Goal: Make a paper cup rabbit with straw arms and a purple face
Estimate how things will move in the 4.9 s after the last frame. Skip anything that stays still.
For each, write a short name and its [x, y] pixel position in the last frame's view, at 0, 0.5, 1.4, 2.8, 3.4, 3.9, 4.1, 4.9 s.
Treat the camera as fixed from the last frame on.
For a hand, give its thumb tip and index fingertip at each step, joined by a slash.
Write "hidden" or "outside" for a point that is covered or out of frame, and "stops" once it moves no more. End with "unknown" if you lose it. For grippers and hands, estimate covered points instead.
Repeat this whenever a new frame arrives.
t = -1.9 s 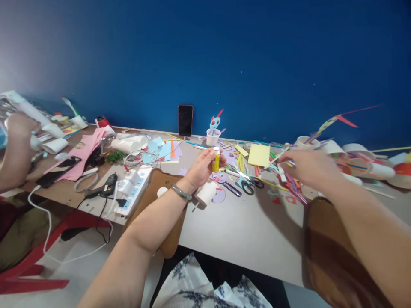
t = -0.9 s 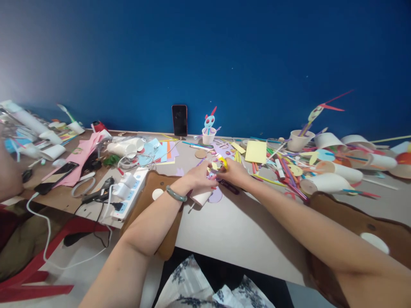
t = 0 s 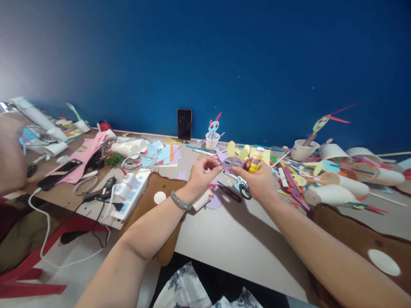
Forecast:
yellow glue stick: [256, 160] [258, 163] [269, 154] [252, 199] [244, 206] [245, 207] [246, 204] [249, 207]
purple paper rabbit face with yellow ears: [232, 163] [234, 163] [231, 167] [245, 215] [242, 219] [240, 219] [242, 218] [243, 217]
left hand: [226, 167]/[218, 166] [227, 178]/[231, 178] [230, 173]/[221, 161] [239, 251]/[242, 234] [238, 255]/[239, 236] [241, 260]/[240, 236] stops
right hand: [230, 166]/[248, 168] [232, 169]/[247, 171] [241, 165]/[260, 165] [247, 201]/[246, 199] [237, 208]/[238, 208] [238, 210]/[238, 209] [240, 205]/[242, 205] [243, 208]/[242, 207]

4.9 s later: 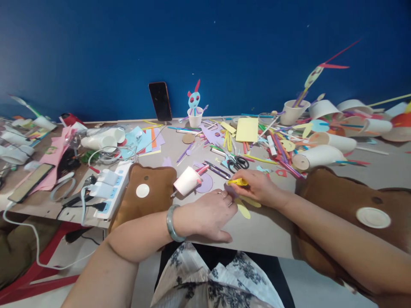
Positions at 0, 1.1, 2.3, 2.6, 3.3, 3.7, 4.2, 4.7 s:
yellow glue stick: [238, 182] [243, 179] [234, 188] [239, 186] [237, 185] [236, 184] [238, 186] [235, 192]
right hand: [231, 184]/[231, 184] [237, 179]/[237, 178] [231, 187]/[234, 191] [233, 187]/[234, 188] [234, 185]/[237, 190] [234, 185]/[238, 190] [233, 185]/[237, 189] [232, 189]/[237, 193]

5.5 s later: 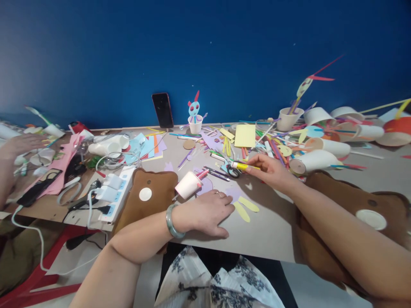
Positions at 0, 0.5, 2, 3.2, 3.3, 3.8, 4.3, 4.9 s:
yellow glue stick: [246, 167] [244, 159] [246, 164] [247, 184] [246, 185] [244, 187] [239, 188] [236, 184]
left hand: [230, 234]/[228, 217] [235, 232]/[229, 214] [230, 189]/[227, 194] [225, 191]/[229, 189] [225, 191]/[228, 188] [230, 212]/[228, 206] [231, 218]/[224, 209] [232, 222]/[224, 210]
right hand: [242, 168]/[247, 166] [245, 160]/[242, 159] [248, 161]/[249, 165] [242, 185]/[240, 185] [241, 186]/[240, 186] [238, 189]/[238, 189] [231, 190]/[235, 192] [232, 185]/[233, 187]

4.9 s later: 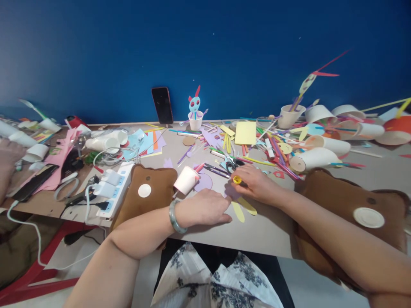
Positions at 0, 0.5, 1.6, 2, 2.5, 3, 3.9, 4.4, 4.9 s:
yellow glue stick: [237, 181] [237, 179] [243, 175] [250, 165] [257, 153] [261, 151] [262, 156] stops
purple paper rabbit face with yellow ears: [232, 192] [233, 193] [236, 195] [234, 195] [235, 194] [234, 195] [233, 200] [234, 193] [203, 154]
left hand: [231, 218]/[224, 206] [231, 219]/[225, 207] [231, 218]/[226, 205] [230, 215]/[227, 202] [230, 211]/[224, 204] [226, 183]/[223, 176] [208, 156]/[208, 153] [231, 197]/[235, 172] [212, 159]/[206, 143]
right hand: [232, 182]/[233, 184] [232, 182]/[234, 185] [239, 175]/[239, 177] [245, 164]/[247, 165] [252, 157]/[251, 151] [251, 153]/[260, 145] [237, 200]/[242, 196] [238, 191]/[240, 179] [218, 171]/[222, 154]

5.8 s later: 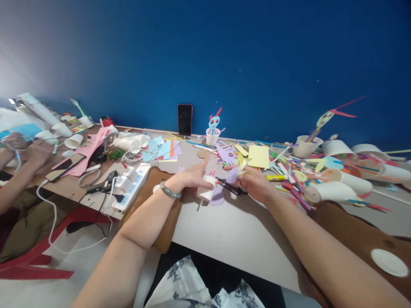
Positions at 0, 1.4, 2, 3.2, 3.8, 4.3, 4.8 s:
purple paper rabbit face with yellow ears: hidden [247, 192] [255, 181] [243, 180] [238, 182] [239, 177] [243, 166]
white paper cup with pink straws: [206, 188] [224, 187] [224, 180] [222, 180] [218, 182] [217, 175] [220, 184]
left hand: [213, 187]/[214, 160] [228, 174]/[223, 175] [225, 161]/[218, 160] [231, 168]/[224, 168] [229, 168]/[222, 167] [220, 155]/[219, 160] [226, 161]/[224, 169]

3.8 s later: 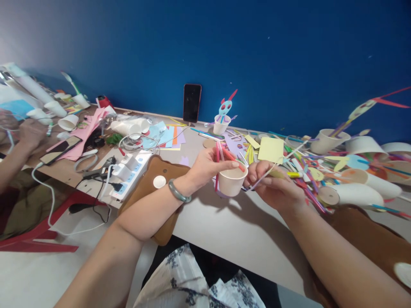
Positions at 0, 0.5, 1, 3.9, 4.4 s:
purple paper rabbit face with yellow ears: [258, 181] [256, 174] [261, 161] [257, 154] [268, 160]
left hand: [245, 162]/[234, 160] [235, 146]/[232, 152] [241, 154]/[235, 163] [245, 163]/[237, 161] [236, 168]/[240, 172]
right hand: [262, 178]/[260, 178] [257, 173]/[258, 173] [268, 163]/[276, 165] [265, 154]/[269, 160] [271, 165]/[306, 139]

